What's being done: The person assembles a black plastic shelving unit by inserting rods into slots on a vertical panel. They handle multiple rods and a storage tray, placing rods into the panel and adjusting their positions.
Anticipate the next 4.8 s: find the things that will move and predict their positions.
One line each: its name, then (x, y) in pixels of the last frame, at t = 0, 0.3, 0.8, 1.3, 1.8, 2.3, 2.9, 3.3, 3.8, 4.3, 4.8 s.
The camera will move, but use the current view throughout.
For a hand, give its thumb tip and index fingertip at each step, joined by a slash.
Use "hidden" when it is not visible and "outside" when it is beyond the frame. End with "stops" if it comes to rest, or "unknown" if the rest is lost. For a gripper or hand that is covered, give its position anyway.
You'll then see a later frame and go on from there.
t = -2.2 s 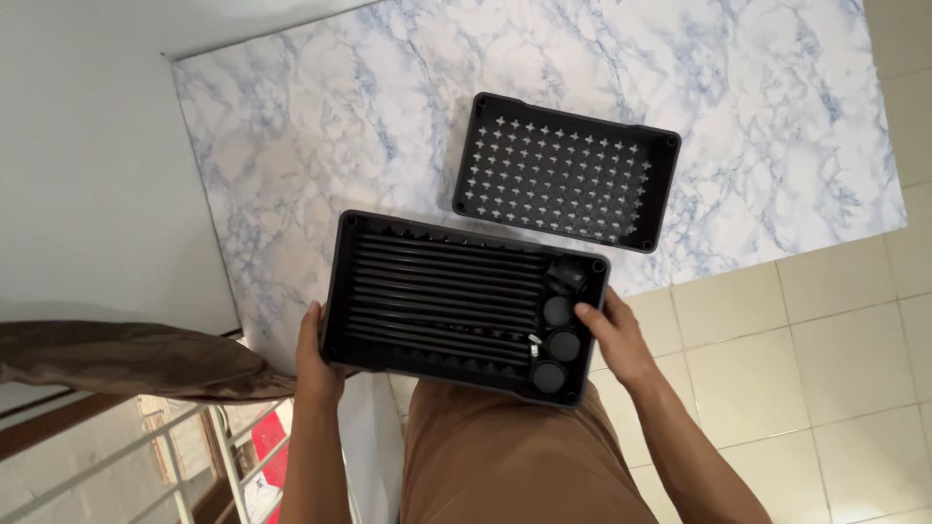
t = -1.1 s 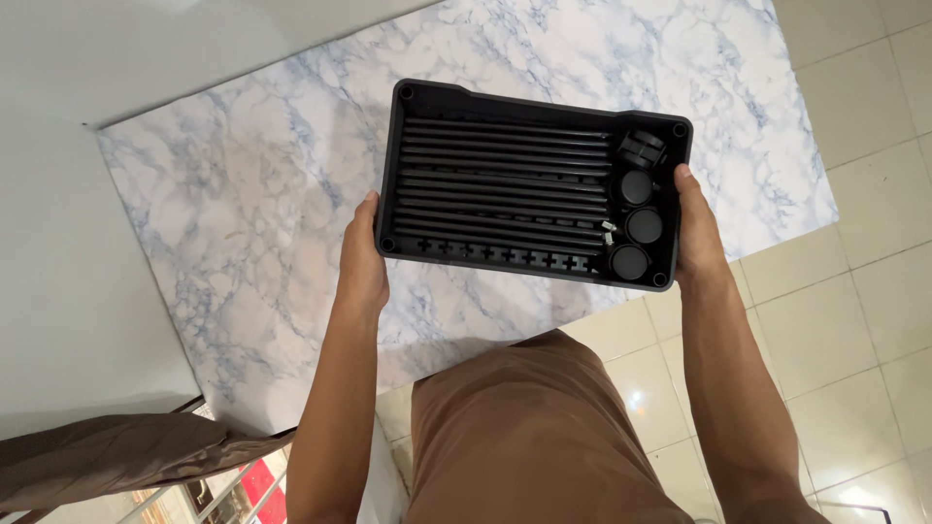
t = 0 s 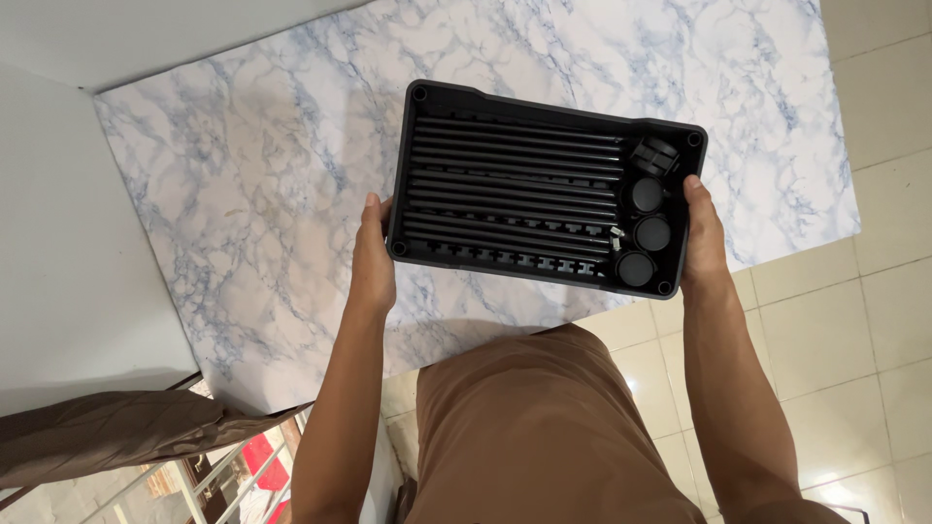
stack of black trays holding rods and wheels: (546, 189) (553, 189) (552, 192) (545, 201) (525, 215) (498, 203) (490, 203) (510, 191) (511, 216) (512, 206) (510, 205)
left hand: (369, 199)/(405, 193) (398, 200)/(417, 185) (390, 206)/(421, 189) (389, 238)/(406, 215) (409, 303)/(413, 278) (437, 348)/(423, 312) (464, 294)/(429, 299) (418, 245)/(400, 226) (420, 177)/(364, 148) (467, 215)/(438, 186) (471, 209)/(419, 167)
right hand: (694, 181)/(661, 175) (697, 181)/(663, 172) (709, 185)/(650, 164) (654, 253)/(634, 236) (651, 209)/(634, 197) (636, 98)/(592, 103) (623, 54)/(564, 87) (688, 154)/(635, 148) (618, 305)/(603, 273) (582, 267)/(596, 217) (567, 265)/(586, 209)

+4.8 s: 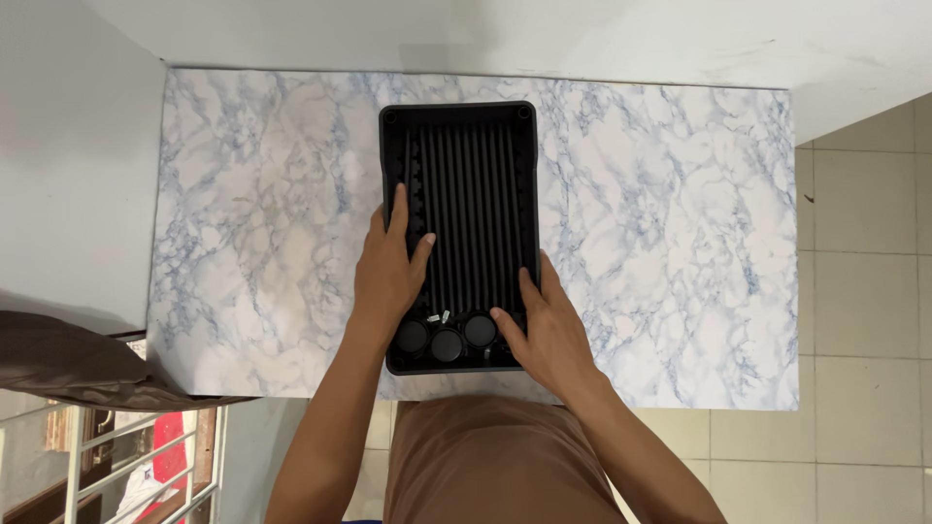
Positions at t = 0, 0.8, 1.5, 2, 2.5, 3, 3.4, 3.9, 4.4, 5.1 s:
stack of black trays holding rods and wheels: (460, 239) (449, 241) (449, 241) (449, 241) (449, 241) (449, 241) (444, 247) (441, 270) (447, 268) (456, 276)
left hand: (430, 236)/(398, 187) (438, 239)/(411, 194) (407, 277)/(444, 251) (345, 470)/(394, 402) (346, 468)/(360, 399) (422, 270)/(392, 226) (438, 297)/(402, 227) (426, 309)/(400, 236) (427, 303)/(401, 233) (399, 373)/(378, 328)
right hand: (496, 311)/(528, 269) (513, 303)/(528, 268) (499, 305)/(520, 277) (502, 299)/(515, 271) (502, 305)/(518, 274) (500, 311)/(526, 278) (509, 320)/(525, 279) (474, 337)/(516, 304) (476, 318)/(512, 279) (527, 253)/(553, 225)

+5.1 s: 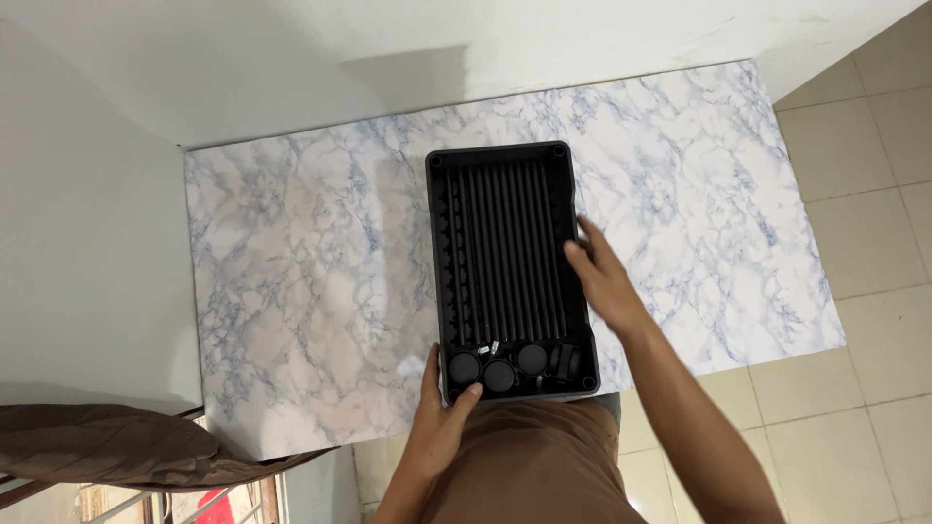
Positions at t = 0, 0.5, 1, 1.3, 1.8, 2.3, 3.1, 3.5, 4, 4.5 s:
stack of black trays holding rods and wheels: (511, 274) (510, 269) (504, 245) (485, 239) (480, 237) (476, 234) (469, 223) (473, 227) (482, 240) (468, 265)
left hand: (475, 379)/(439, 344) (465, 372)/(446, 347) (401, 275)/(397, 267) (380, 219)/(363, 205) (377, 269)/(381, 260) (381, 275)/(371, 255) (384, 266)/(369, 251) (386, 261)/(369, 242) (416, 311)/(347, 308) (439, 308)/(381, 285)
right hand: (567, 241)/(582, 213) (560, 152)/(553, 138) (606, 196)/(612, 176) (605, 250)/(620, 240) (600, 257)/(613, 240) (581, 201)/(600, 166) (576, 204)/(605, 156) (589, 204)/(606, 161) (598, 226)/(622, 173) (568, 339)/(585, 281)

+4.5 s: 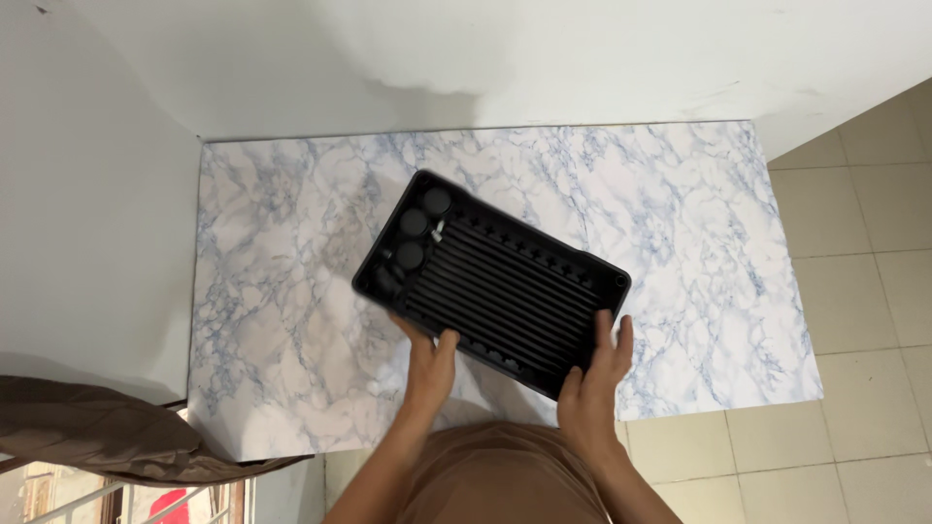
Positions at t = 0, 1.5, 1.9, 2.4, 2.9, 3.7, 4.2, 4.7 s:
stack of black trays holding rods and wheels: (492, 287) (471, 263) (467, 264) (464, 258) (465, 259) (492, 256) (493, 257) (500, 254)
left hand: (450, 327)/(394, 299) (442, 317)/(394, 263) (453, 356)/(395, 294) (454, 354)/(392, 289) (442, 351)/(409, 299) (432, 345)/(425, 272) (450, 351)/(415, 327) (454, 354)/(432, 337)
right hand: (577, 366)/(599, 311) (497, 359)/(513, 323) (525, 314)/(536, 272) (515, 303)/(530, 281) (535, 294)/(527, 278) (560, 310)/(570, 264) (548, 296)/(560, 255) (541, 246)/(561, 201)

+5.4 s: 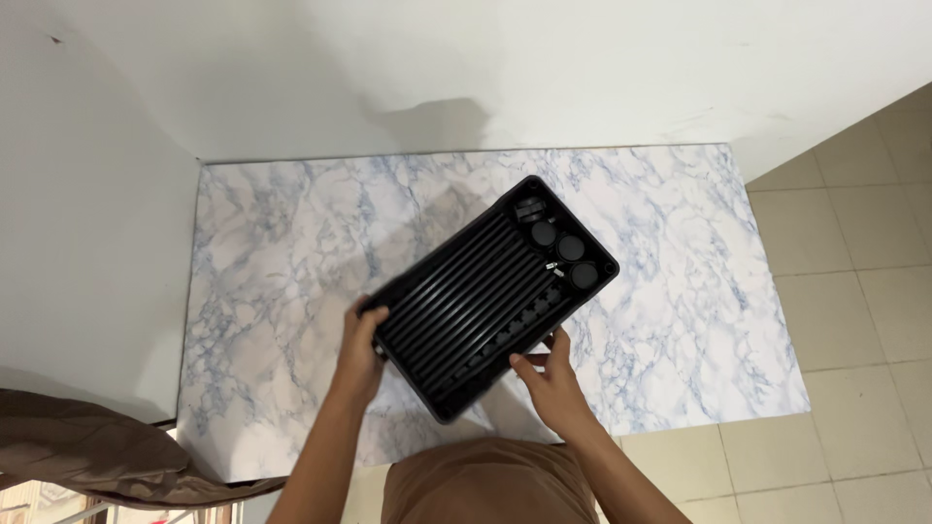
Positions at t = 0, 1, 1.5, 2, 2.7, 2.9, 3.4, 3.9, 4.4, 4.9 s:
stack of black trays holding rods and wheels: (489, 298) (493, 254) (499, 241) (495, 231) (488, 247) (482, 275) (472, 302) (467, 319) (550, 276) (639, 244)
left hand: (380, 310)/(368, 295) (398, 299)/(386, 281) (401, 270)/(397, 251) (400, 262)/(396, 241) (379, 245)/(366, 238) (340, 237)/(344, 243) (492, 376)/(442, 358) (452, 399)/(433, 368) (520, 363)/(492, 318) (607, 296)/(580, 251)
right hand: (519, 358)/(551, 321) (605, 276)/(591, 260) (602, 273)/(589, 238) (603, 259)/(586, 233) (570, 323)/(581, 293) (553, 373)/(576, 353) (606, 287)/(576, 284) (565, 347)/(551, 314) (653, 344)/(631, 311) (701, 312)/(682, 292)

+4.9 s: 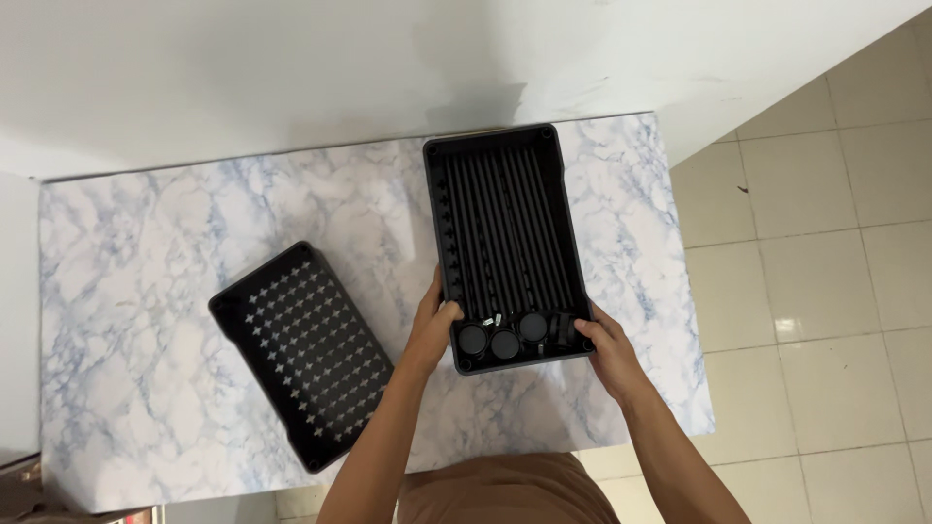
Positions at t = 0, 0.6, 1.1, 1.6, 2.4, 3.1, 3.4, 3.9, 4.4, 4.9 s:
stack of black trays holding rods and wheels: (507, 249) (497, 199) (497, 195) (499, 186) stops
empty black perforated tray: (306, 354) (306, 354) (306, 354) (306, 354) (301, 351) (233, 381) (140, 393) (106, 430) outside outside
black rod: hidden hidden hidden hidden (528, 205) (375, 310) (327, 325) (212, 320) (188, 351) (229, 366)
left hand: (458, 314)/(445, 257) (447, 258)/(441, 214) (450, 246)/(435, 214) (465, 302)/(435, 269) (292, 389)/(244, 383) (229, 390)/(193, 369) (184, 421)/(131, 396) (233, 451)/(163, 443) (84, 452)/(91, 431) (118, 428)/(127, 397)
right hand: (579, 322)/(570, 294) (565, 270)/(558, 248) (565, 259)/(572, 235) (531, 226)/(538, 227) (560, 251)/(558, 261) (382, 374)/(377, 384) (327, 391)/(331, 419) (190, 421)/(218, 425) (164, 482)/(194, 468) (245, 457)/(237, 464)

